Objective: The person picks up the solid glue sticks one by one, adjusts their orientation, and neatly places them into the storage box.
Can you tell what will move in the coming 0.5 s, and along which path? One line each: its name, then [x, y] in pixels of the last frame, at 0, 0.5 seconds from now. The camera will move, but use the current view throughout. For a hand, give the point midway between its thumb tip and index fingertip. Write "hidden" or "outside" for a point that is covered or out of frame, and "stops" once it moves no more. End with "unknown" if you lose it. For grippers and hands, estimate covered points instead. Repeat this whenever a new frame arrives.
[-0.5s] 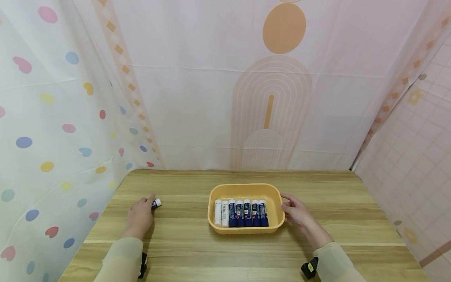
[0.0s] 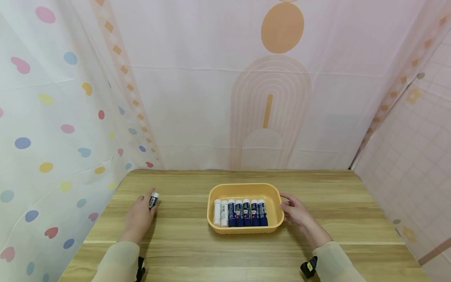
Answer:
blue glue stick with white end: [153, 202] [169, 204]
left hand: [147, 196] [161, 194]

